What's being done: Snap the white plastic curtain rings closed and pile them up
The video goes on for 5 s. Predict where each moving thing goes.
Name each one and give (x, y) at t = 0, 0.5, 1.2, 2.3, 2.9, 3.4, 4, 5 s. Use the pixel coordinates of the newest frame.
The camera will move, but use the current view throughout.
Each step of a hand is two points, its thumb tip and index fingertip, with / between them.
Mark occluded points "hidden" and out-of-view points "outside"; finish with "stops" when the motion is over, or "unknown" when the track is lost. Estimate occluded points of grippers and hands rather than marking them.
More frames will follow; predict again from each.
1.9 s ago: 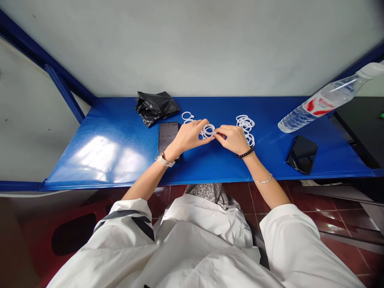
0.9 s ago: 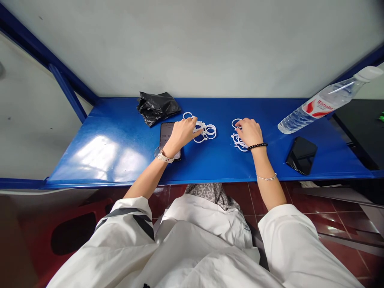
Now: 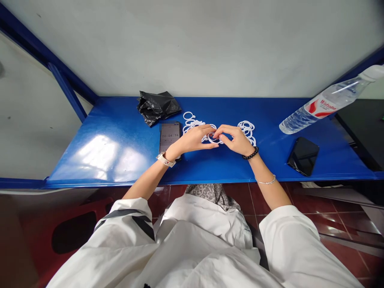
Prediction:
white plastic curtain ring: hidden hidden hidden hidden hidden hidden (244, 125) (225, 121)
left hand: (218, 144)/(216, 137) (213, 138)/(211, 129) (214, 139)/(207, 131) (220, 141)/(206, 131) (218, 133)/(208, 142) (202, 126)/(199, 122) (202, 129)/(202, 125) (208, 129)/(208, 125)
right hand: (219, 134)/(214, 140) (218, 135)/(214, 130) (215, 132)/(216, 134) (215, 134)/(219, 138) (217, 131)/(219, 137) (243, 117)/(242, 122) (237, 128)/(239, 131) (226, 122)/(226, 126)

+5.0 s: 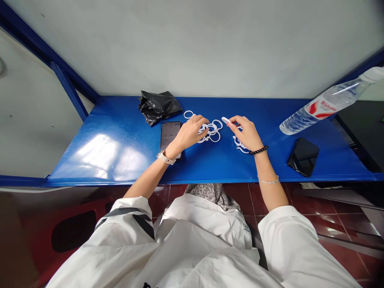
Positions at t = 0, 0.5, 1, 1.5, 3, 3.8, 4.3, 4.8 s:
white plastic curtain ring: (226, 121) (214, 129) (212, 129) (212, 130) hidden hidden hidden hidden
white plastic curtain ring: hidden hidden hidden hidden (221, 125) (212, 129) stops
left hand: (208, 129)/(209, 125) (219, 130)/(215, 132) (218, 132)/(216, 128) (215, 136)/(218, 127) (202, 129)/(204, 124) (216, 137)/(216, 127) (218, 130)/(214, 126) (220, 132)/(210, 129)
right hand: (227, 122)/(227, 126) (217, 132)/(215, 128) (219, 129)/(218, 127) (218, 131)/(220, 131) (221, 127)/(220, 130) (214, 134)/(218, 128) (217, 128)/(219, 128) (218, 130)/(220, 131)

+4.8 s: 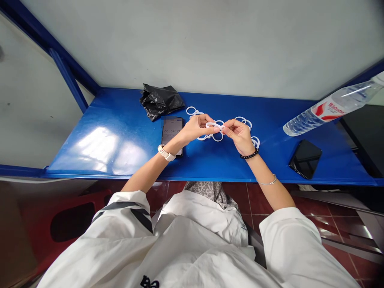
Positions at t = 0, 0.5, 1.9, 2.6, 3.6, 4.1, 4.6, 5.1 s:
white plastic curtain ring: hidden hidden (238, 124) (223, 120) (213, 127) (214, 129) (213, 129) hidden
left hand: (223, 130)/(213, 127) (227, 138)/(208, 129) (205, 126)/(205, 118) (216, 133)/(219, 112) (220, 132)/(214, 129) (221, 133)/(213, 131) (222, 133)/(214, 131) (207, 127)/(205, 120)
right hand: (222, 128)/(223, 129) (222, 131)/(224, 132) (237, 127)/(233, 126) (227, 124)/(224, 120) (220, 127)/(219, 125) (220, 129)/(221, 129) (220, 129)/(221, 129) (237, 121)/(231, 120)

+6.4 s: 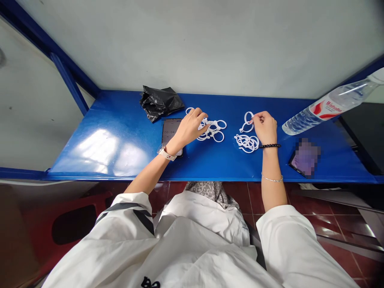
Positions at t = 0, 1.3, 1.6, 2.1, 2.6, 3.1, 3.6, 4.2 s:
white plastic curtain ring: (247, 126) (210, 121) (204, 116) (203, 118) (210, 128) (213, 127) stops
white plastic curtain ring: (249, 118) (220, 144) (230, 136) hidden hidden hidden hidden hidden
left hand: (208, 124)/(207, 119) (214, 116)/(208, 125) (205, 112)/(204, 119) (198, 121)/(204, 116) (206, 129)/(212, 122) (224, 132)/(221, 125) stops
right hand: (254, 116)/(252, 119) (221, 133)/(221, 137) (231, 127)/(228, 131) (236, 125)/(234, 127) (213, 134)/(215, 135) (221, 129)/(219, 136) stops

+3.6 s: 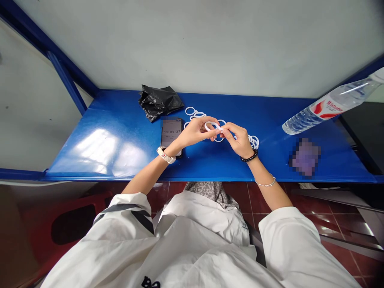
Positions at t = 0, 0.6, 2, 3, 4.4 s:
left hand: (225, 131)/(221, 127) (226, 131)/(220, 127) (209, 125)/(206, 117) (221, 134)/(218, 125) (220, 136)/(216, 135)
right hand: (222, 130)/(219, 136) (222, 129)/(218, 135) (241, 130)/(241, 129) (224, 126)/(221, 121) (225, 129)/(224, 130)

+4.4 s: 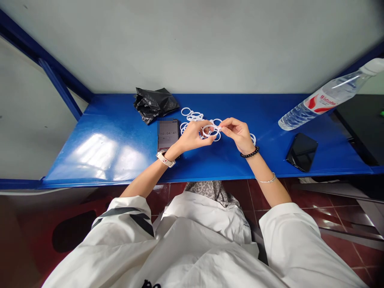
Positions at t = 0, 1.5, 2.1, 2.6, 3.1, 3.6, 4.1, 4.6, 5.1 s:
white plastic curtain ring: hidden hidden (238, 136) (232, 126) (213, 130) (212, 131) (213, 131) (213, 132) (212, 126)
left hand: (216, 135)/(212, 134) (203, 127)/(200, 117) (203, 128)/(198, 120) (211, 129)/(207, 117) (221, 139)/(212, 130) (217, 135)/(214, 124) (216, 135)/(214, 123) (217, 135)/(215, 122) (214, 133)/(215, 120)
right hand: (220, 128)/(220, 129) (235, 129)/(236, 132) (236, 130)/(235, 130) (230, 117)/(229, 114) (215, 131)/(217, 125) (216, 130)/(222, 125) (216, 130)/(222, 125) (216, 130)/(222, 125) (220, 124)/(219, 122)

